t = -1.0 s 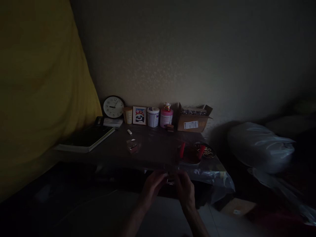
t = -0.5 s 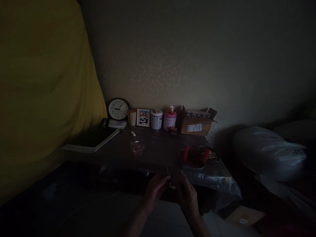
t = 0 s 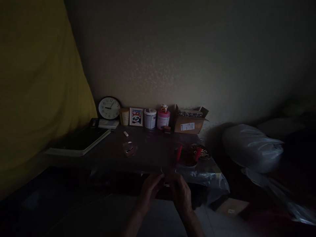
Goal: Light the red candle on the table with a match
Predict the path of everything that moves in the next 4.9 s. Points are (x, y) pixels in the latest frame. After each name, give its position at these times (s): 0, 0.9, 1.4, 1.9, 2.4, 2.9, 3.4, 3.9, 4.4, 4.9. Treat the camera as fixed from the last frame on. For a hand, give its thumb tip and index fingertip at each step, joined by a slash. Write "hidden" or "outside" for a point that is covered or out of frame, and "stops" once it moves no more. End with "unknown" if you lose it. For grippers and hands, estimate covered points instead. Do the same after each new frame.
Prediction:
small matchbox: (165, 179) (164, 174) (155, 170) (155, 172) stops
wooden matchstick: hidden hidden (191, 166) (191, 167) (189, 166) (188, 156) (191, 146) (189, 147) (186, 147) (184, 146)
left hand: (161, 175)/(163, 172) (157, 174)/(160, 170) (151, 169)/(154, 168) (151, 171)/(154, 170) (152, 172)/(154, 170) stops

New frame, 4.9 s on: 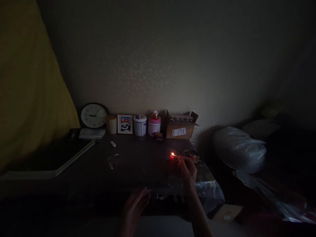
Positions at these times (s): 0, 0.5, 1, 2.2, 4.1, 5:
small matchbox: (146, 191) (147, 192) (147, 192) (149, 193) (156, 197) (153, 198)
wooden matchstick: (176, 156) (175, 156) (182, 156) (215, 175) (187, 179) hidden
left hand: (143, 190)/(145, 188) (143, 190)/(146, 189) (143, 191)/(146, 188) (146, 194)/(148, 190) (153, 196)/(153, 197) (153, 199)/(153, 199)
right hand: (180, 157)/(179, 159) (179, 157)/(179, 159) (190, 158)/(188, 162) (214, 174)/(214, 178) (189, 180)/(188, 189) (157, 202)/(155, 200)

